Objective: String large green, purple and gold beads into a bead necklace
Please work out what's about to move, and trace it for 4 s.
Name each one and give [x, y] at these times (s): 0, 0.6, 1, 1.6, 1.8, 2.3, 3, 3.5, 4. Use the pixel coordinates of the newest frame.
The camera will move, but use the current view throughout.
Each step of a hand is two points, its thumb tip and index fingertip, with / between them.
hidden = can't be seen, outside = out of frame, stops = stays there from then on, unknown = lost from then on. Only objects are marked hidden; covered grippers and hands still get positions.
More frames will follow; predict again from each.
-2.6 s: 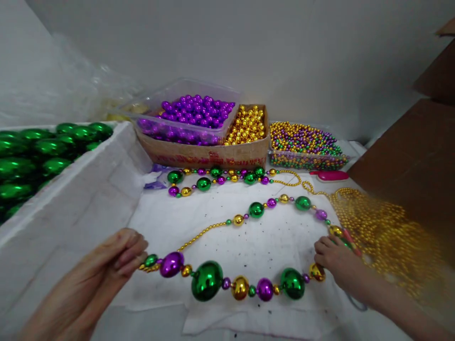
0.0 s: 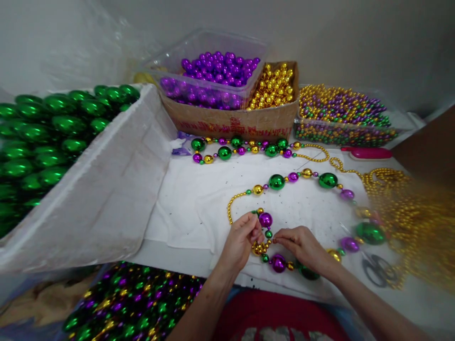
left hand: [257, 215]/[255, 229] [261, 218]/[260, 232] [280, 229]/[281, 229] [276, 217]/[280, 217] [278, 218]/[281, 218] [283, 227]/[284, 226] [267, 205]/[272, 203] [269, 213]/[272, 211] [283, 216]/[277, 222]
right hand: [276, 240]/[272, 247] [281, 241]/[277, 249] [293, 240]/[293, 247] [297, 214]/[294, 221] [299, 216]/[296, 222] [299, 224]/[296, 231] [298, 236]/[299, 246] [296, 232]/[298, 239] [299, 207]/[292, 201]

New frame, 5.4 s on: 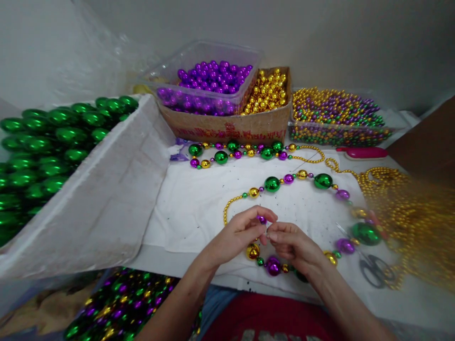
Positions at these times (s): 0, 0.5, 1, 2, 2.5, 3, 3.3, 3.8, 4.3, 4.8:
left hand: [266, 226]/[273, 222] [276, 236]/[272, 235] [278, 233]/[276, 230] [271, 213]/[266, 224] [271, 216]/[269, 216] [297, 257]/[285, 239] [277, 218]/[282, 238] [293, 247]/[294, 225] [288, 233]/[294, 236] [288, 229]/[282, 242]
right hand: [269, 236]/[269, 239] [280, 231]/[283, 236] [280, 228]/[282, 234] [282, 238]/[272, 232] [278, 237]/[278, 241] [289, 231]/[291, 236] [291, 234]/[294, 237] [293, 233]/[295, 238] [288, 234]/[289, 239] [288, 235]/[284, 237]

